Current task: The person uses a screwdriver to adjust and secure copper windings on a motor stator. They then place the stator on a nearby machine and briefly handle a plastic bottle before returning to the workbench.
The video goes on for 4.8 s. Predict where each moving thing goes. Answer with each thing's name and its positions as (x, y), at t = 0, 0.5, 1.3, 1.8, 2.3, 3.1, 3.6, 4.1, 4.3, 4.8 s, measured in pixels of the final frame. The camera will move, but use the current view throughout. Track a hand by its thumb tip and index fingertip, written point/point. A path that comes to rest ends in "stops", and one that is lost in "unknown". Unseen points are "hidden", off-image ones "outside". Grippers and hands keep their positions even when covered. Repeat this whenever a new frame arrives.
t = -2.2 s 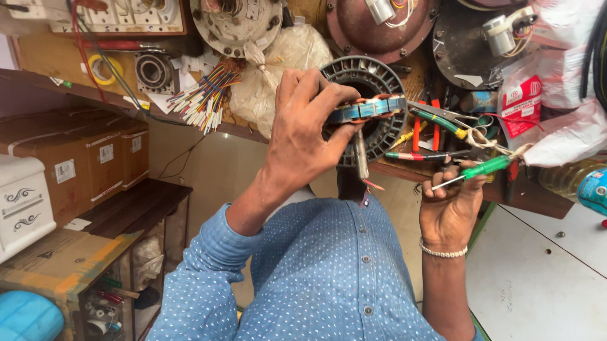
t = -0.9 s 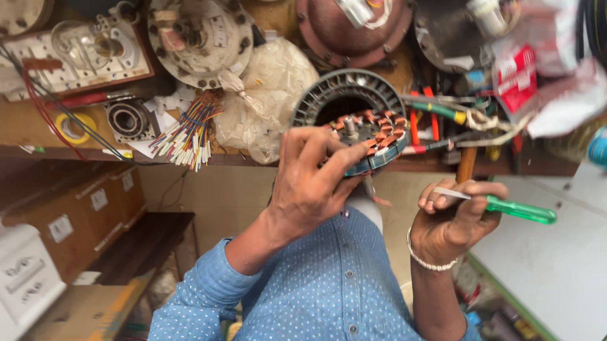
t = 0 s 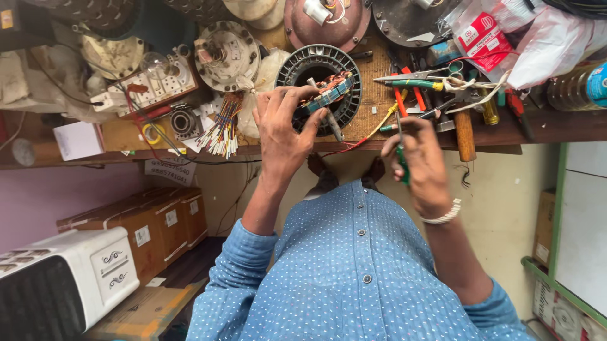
copper-wound motor stator with blue rim and shaft: (324, 96) (343, 98) (356, 100) (359, 97) (359, 92) (347, 104) (340, 97) (333, 111) (333, 120) (324, 120)
green-handled screwdriver: (402, 156) (341, 150) (334, 126) (335, 124) (335, 123) (341, 127) hidden hidden hidden hidden
left hand: (324, 113)/(315, 93) (320, 113)/(321, 85) (324, 116)/(329, 88) (322, 117)/(329, 88) (322, 118)/(332, 90) (331, 126)/(336, 103) (331, 118)/(327, 75) (329, 91)/(320, 96) (331, 99)/(315, 96) (329, 91)/(325, 91)
right hand: (407, 135)/(400, 119) (335, 132)/(322, 115) (340, 128)/(323, 113) (341, 130)/(324, 116) (342, 127)/(325, 118) (341, 129)/(329, 129) (372, 135)/(360, 130) (381, 57)/(369, 49) (347, 43)/(332, 34) (334, 42)/(330, 16)

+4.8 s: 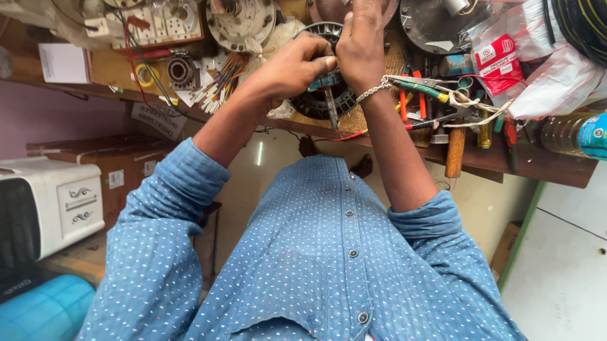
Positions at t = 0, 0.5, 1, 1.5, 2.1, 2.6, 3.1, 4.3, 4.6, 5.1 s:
copper-wound motor stator with blue rim and shaft: (325, 80) (326, 83) (308, 81) (308, 81) (308, 81) (308, 81) (308, 81) (326, 41) (325, 42) (332, 48)
small off-white insulation piece: hidden (334, 58) (326, 47) (327, 73) (325, 105) (332, 110) hidden (368, 60) (369, 60) (375, 43)
left hand: (334, 63)/(330, 62) (337, 49)/(340, 52) (316, 28)/(335, 33) (327, 85)/(315, 65) (316, 98)/(324, 104) (312, 117)/(317, 88) (333, 133)/(333, 120) (358, 53)/(358, 13) (356, 54)/(354, 10) (360, 57)/(359, 26)
right hand: (350, 13)/outside (359, 21)/outside (337, 54)/(334, 29) (336, 71)/(340, 66) (333, 108)/(335, 101) (340, 109)/(343, 105) (344, 128)/(346, 126) (372, 54)/(374, 52) (370, 55)/(373, 51) (381, 41)/(385, 37)

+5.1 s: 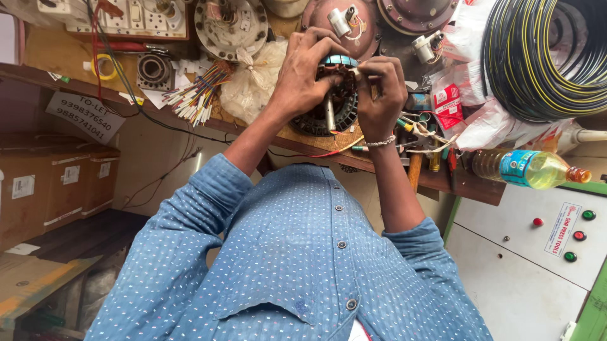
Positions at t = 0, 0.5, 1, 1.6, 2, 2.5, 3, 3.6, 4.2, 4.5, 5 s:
copper-wound motor stator with blue rim and shaft: (334, 68) (328, 71) (317, 70) (310, 70) (309, 72) (304, 72) (305, 71) (303, 68) (298, 66) (296, 64) (292, 76)
small off-white insulation piece: (354, 71) (347, 70) (346, 69) (343, 69) (341, 74) (334, 71) (336, 78) (336, 76) (345, 79) (343, 81) hidden
left hand: (337, 81)/(340, 54) (337, 80)/(341, 54) (337, 81)/(339, 56) (339, 81)/(338, 58) (339, 84)/(338, 61) (336, 80)/(340, 58) (334, 85)/(343, 63) (336, 87)/(344, 60) (330, 85)/(332, 27) (329, 87)/(335, 25) (329, 93)/(337, 34)
right hand: (359, 71)/(363, 68) (353, 72)/(355, 68) (353, 68)/(353, 60) (349, 73)/(351, 64) (347, 77)/(350, 71) (340, 79)/(342, 71) (343, 84)/(342, 75) (343, 84)/(342, 73) (349, 84)/(349, 75) (350, 91)/(350, 79) (354, 90)/(355, 83)

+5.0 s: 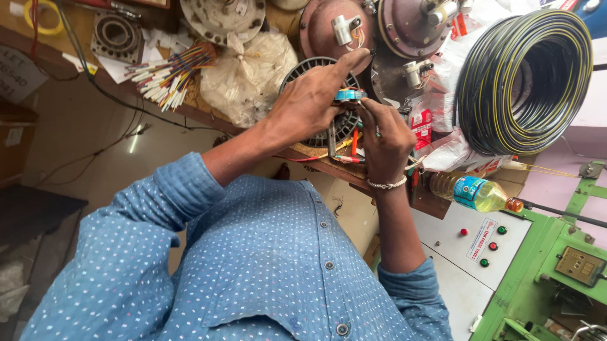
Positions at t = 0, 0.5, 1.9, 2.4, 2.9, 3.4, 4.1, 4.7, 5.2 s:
copper-wound motor stator with blue rim and shaft: (340, 97) (346, 99) (343, 96) (332, 114) (337, 115) (334, 116) (331, 113) (335, 110) (342, 109)
left hand: (337, 107)/(360, 52) (338, 105)/(348, 89) (340, 110)/(346, 88) (337, 138)/(335, 84) (344, 134)/(334, 105) (342, 134)/(331, 105) (337, 131)/(328, 105) (340, 127)/(330, 104) (341, 143)/(333, 97)
right hand: (362, 109)/(366, 102) (363, 111)/(364, 104) (360, 107)/(373, 92) (342, 132)/(357, 106) (343, 131)/(357, 105) (338, 131)/(352, 107) (338, 129)/(349, 107) (342, 124)/(351, 108) (375, 145)/(381, 133)

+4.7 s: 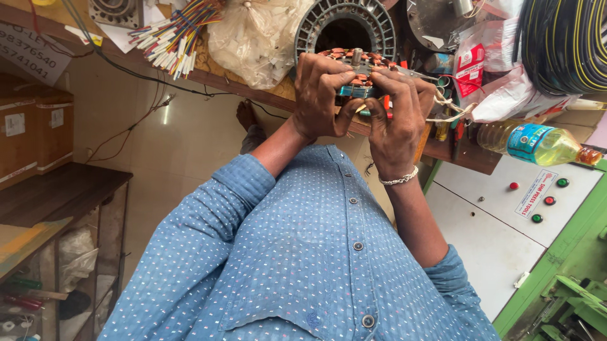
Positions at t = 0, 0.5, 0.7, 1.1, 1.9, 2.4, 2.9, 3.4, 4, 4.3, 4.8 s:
copper-wound motor stator with blue rim and shaft: (356, 78) (364, 76) (377, 76) (376, 71) (373, 30) stops
left hand: (362, 101)/(348, 73) (364, 121)/(352, 66) (369, 114)/(357, 60) (370, 91)/(385, 66) outside outside (119, 139)/(118, 89) outside outside/(141, 316) outside/(157, 290) (139, 309)/(173, 254)
right hand: (364, 97)/(375, 77) (405, 115)/(412, 100) (398, 137)/(394, 127) (391, 146)/(385, 138) (384, 150)/(377, 143) (443, 140)/(430, 133) (363, 127)/(348, 134) outside outside (590, 242)/outside (451, 84)/(449, 76)

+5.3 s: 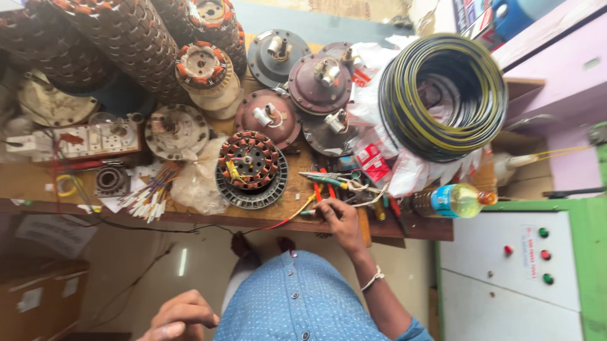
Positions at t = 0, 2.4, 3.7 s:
left hand: (170, 328)/(201, 316) (191, 253)/(189, 245) (135, 316)/(125, 306)
right hand: (321, 205)/(315, 208) (349, 137)/(344, 128) (195, 144)/(179, 134)

